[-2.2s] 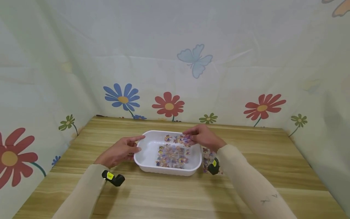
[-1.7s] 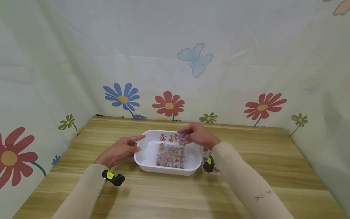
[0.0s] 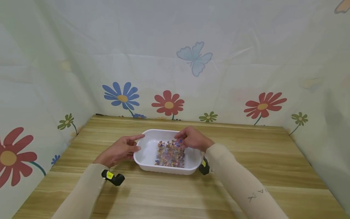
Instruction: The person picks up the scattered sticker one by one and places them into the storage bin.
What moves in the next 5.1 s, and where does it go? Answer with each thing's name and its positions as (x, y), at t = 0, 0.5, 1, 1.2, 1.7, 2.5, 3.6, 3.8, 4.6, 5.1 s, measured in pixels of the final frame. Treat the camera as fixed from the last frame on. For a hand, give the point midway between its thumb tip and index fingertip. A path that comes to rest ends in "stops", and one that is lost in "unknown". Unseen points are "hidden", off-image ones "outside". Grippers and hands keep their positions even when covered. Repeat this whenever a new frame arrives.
right hand: (176, 141) (176, 143) (177, 142) (178, 140) (181, 138) (190, 136) (219, 143) (222, 146) stops

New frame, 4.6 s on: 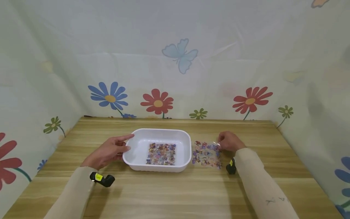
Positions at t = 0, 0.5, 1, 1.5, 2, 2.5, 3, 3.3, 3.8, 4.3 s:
clear sticker sheet with small cartoon figures: (207, 154) (206, 154) (209, 155) (209, 154) (209, 152) (209, 150) (208, 149) (204, 149) (196, 149) (189, 148)
right hand: (215, 145) (213, 144) (214, 141) (215, 140) (214, 138) (215, 137) (212, 135) (209, 134) (202, 134) (196, 133)

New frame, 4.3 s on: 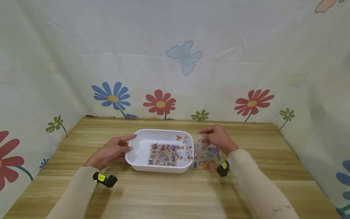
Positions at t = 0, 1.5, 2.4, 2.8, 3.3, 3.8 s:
clear sticker sheet with small cartoon figures: (191, 149) (164, 152) stops
right hand: (198, 134) (173, 137) (174, 138) (174, 137) (186, 136) (208, 142)

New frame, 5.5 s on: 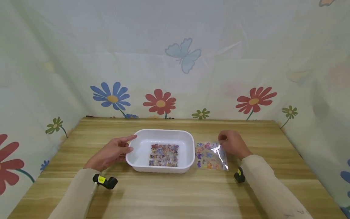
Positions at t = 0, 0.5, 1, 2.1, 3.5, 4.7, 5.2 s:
clear sticker sheet with colorful ponies: (212, 156) (211, 153) (211, 151) (207, 148) (189, 149) (164, 153) (164, 154)
right hand: (216, 141) (216, 138) (215, 135) (212, 133) (194, 134) (173, 137) (177, 135)

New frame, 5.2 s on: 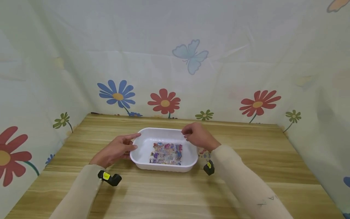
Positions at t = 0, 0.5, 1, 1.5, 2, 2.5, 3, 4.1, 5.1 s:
clear sticker sheet with purple, pink and orange ponies: (205, 155) (205, 155) (205, 155) (205, 155) (212, 158) (214, 159) (217, 157) (221, 154) (214, 151)
right hand: (180, 134) (192, 133) (207, 137) (216, 144) (217, 146) (215, 144) (219, 143) (222, 137) (214, 135)

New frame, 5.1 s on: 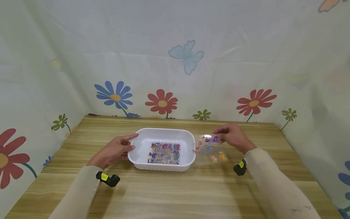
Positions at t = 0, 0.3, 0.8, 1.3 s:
clear sticker sheet with purple, pink and orange ponies: (209, 149) (200, 150) (179, 150) (166, 153)
right hand: (211, 134) (204, 134) (187, 135) (175, 139)

